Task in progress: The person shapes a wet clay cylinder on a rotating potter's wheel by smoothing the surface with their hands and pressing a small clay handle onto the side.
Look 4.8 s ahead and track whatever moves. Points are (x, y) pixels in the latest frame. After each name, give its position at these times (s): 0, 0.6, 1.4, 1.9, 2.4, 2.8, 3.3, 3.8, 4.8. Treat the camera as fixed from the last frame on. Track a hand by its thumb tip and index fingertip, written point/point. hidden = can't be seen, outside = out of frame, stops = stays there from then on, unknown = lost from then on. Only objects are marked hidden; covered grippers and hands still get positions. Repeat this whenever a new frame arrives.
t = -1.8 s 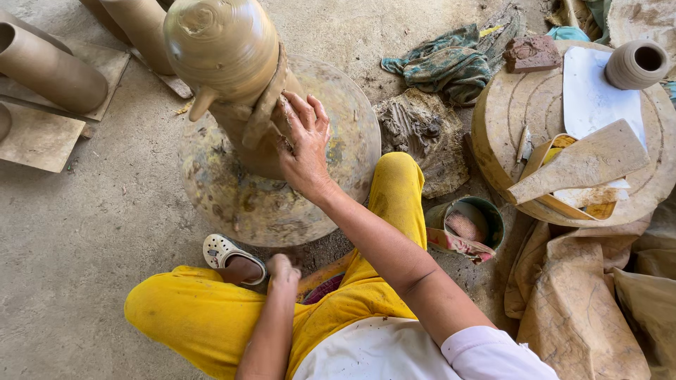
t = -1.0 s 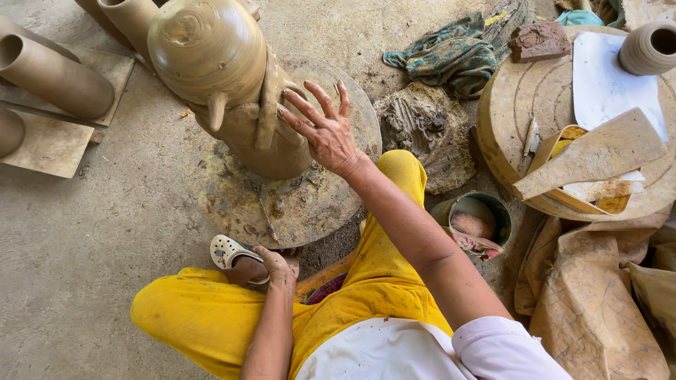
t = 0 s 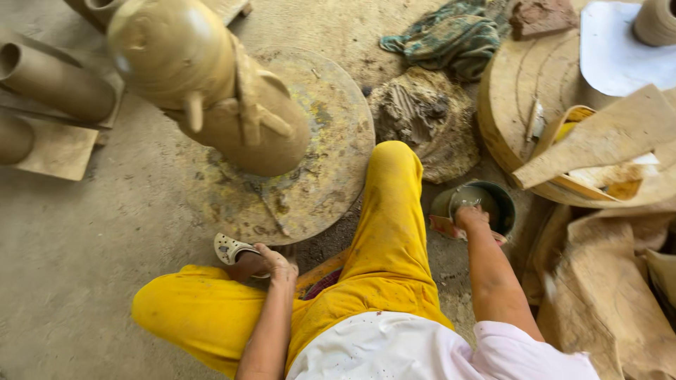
tall wet clay figure with domed head: (211, 90) (208, 93) (199, 94) (195, 95) (194, 93) (198, 93) (201, 92) stops
left hand: (262, 238)/(263, 247) (217, 231)/(208, 238) (222, 236)/(220, 239) (227, 237)/(225, 241) (228, 237)/(225, 241) (228, 237)/(225, 240) (232, 237)/(227, 240) stops
right hand: (450, 222)/(457, 205) (326, 134)/(315, 116) (246, 106)/(220, 73) (246, 111)/(216, 76) (244, 117)/(218, 93) (250, 98)/(226, 70) (242, 96)/(235, 60) (229, 83)/(238, 54) (221, 89)/(249, 49)

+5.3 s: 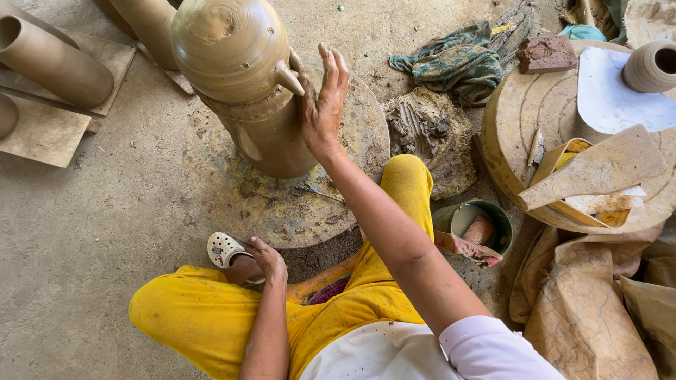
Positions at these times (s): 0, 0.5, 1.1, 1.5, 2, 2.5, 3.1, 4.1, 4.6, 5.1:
left hand: (251, 236)/(242, 239) (250, 237)/(243, 241) (261, 240)/(255, 243) (241, 238)/(241, 242) (258, 238)/(252, 242) (254, 240)/(250, 244) (283, 238)/(279, 243) (244, 241)/(257, 247) (255, 242)/(258, 245) (256, 242)/(261, 247)
right hand: (301, 78)/(322, 48) (299, 117)/(302, 90) (269, 139)/(287, 92) (264, 112)/(303, 63) (269, 106)/(300, 64) (290, 108)/(299, 65) (253, 155)/(271, 102) (267, 114)/(294, 68) (270, 104)/(297, 63) (263, 137)/(285, 86)

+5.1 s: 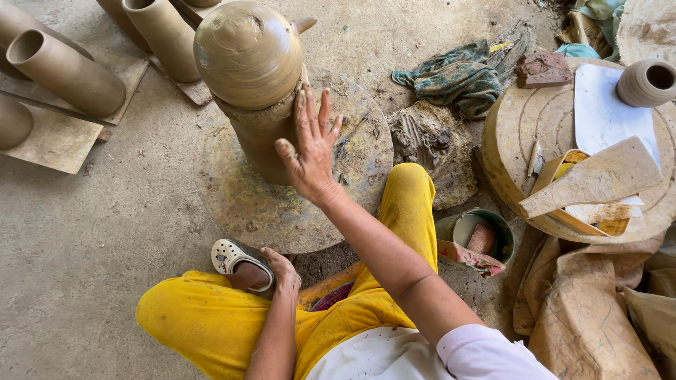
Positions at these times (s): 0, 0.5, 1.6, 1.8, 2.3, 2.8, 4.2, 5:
tall wet clay figure with domed head: (263, 95) (260, 97) (262, 98) (257, 99) (262, 107) (262, 107) (253, 95) (249, 97)
left hand: (261, 246)/(265, 252) (262, 247)/(263, 249) (308, 243)/(315, 247) (269, 243)/(268, 247) (243, 235)/(246, 253) (243, 243)/(245, 253) (256, 224)/(210, 214) (258, 227)/(212, 219)
right hand: (276, 140)/(299, 93) (307, 107)/(313, 72) (286, 128)/(319, 81) (276, 120)/(311, 70) (390, 131)/(399, 107) (470, 243)/(468, 227) (288, 99)/(299, 66) (285, 95)/(293, 58)

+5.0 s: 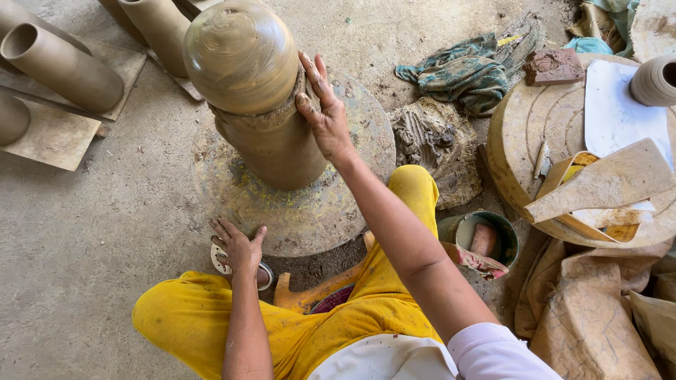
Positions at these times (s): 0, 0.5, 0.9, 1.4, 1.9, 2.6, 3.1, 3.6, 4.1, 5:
left hand: (266, 227)/(220, 219) (278, 231)/(231, 228) (282, 233)/(237, 231) (308, 243)/(258, 234) (329, 264)/(283, 240) (348, 276)/(315, 238) (356, 276)/(331, 236) (361, 269)/(347, 235) (315, 247)/(279, 234) (315, 249)/(271, 238)
right hand: (295, 97)/(303, 58) (254, 129)/(310, 72) (299, 91)/(307, 59) (258, 122)/(309, 72) (276, 111)/(313, 70) (269, 118)/(309, 72) (286, 112)/(310, 67) (296, 104)/(317, 63) (275, 127)/(320, 78) (254, 127)/(306, 73)

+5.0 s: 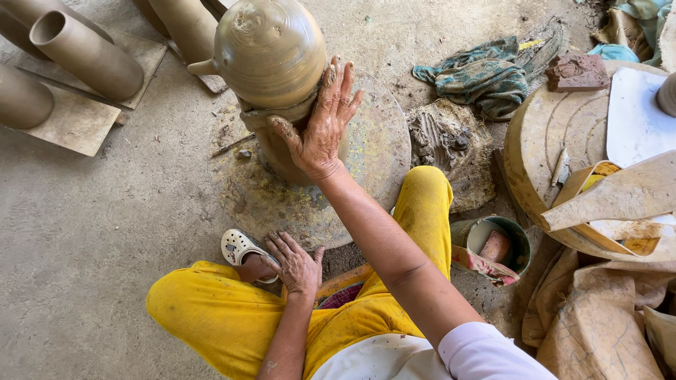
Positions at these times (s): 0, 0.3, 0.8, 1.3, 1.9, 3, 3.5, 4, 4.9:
left hand: (323, 245)/(279, 231) (323, 245)/(279, 231) (321, 244)/(278, 230) (315, 245)/(274, 231) (320, 249)/(280, 230) (324, 252)/(287, 234) (325, 250)/(282, 229) (327, 250)/(283, 229) (295, 253)/(262, 224)
right hand: (274, 119)/(331, 67) (303, 99)/(332, 56) (371, 69)/(367, 36) (375, 132)/(378, 101) (495, 263)/(495, 245) (487, 169)/(487, 166) (270, 139)/(339, 78) (279, 123)/(336, 76) (304, 116)/(334, 68)

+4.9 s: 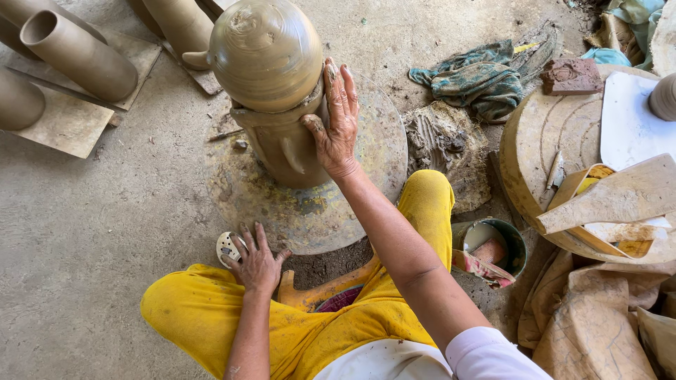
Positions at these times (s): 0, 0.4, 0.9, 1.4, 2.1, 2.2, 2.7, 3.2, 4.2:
left hand: (291, 253)/(257, 223) (297, 245)/(257, 227) (294, 248)/(252, 225) (276, 246)/(239, 219) (276, 239)/(239, 225) (277, 239)/(239, 226) (278, 240)/(239, 226) (267, 237)/(231, 222) (345, 273)/(314, 246)
right hand: (299, 115)/(329, 69) (289, 121)/(339, 69) (291, 110)/(336, 62) (312, 103)/(350, 58) (317, 101)/(341, 58) (321, 95)/(343, 54) (323, 94)/(337, 57) (332, 85)/(328, 55) (331, 100)/(322, 60)

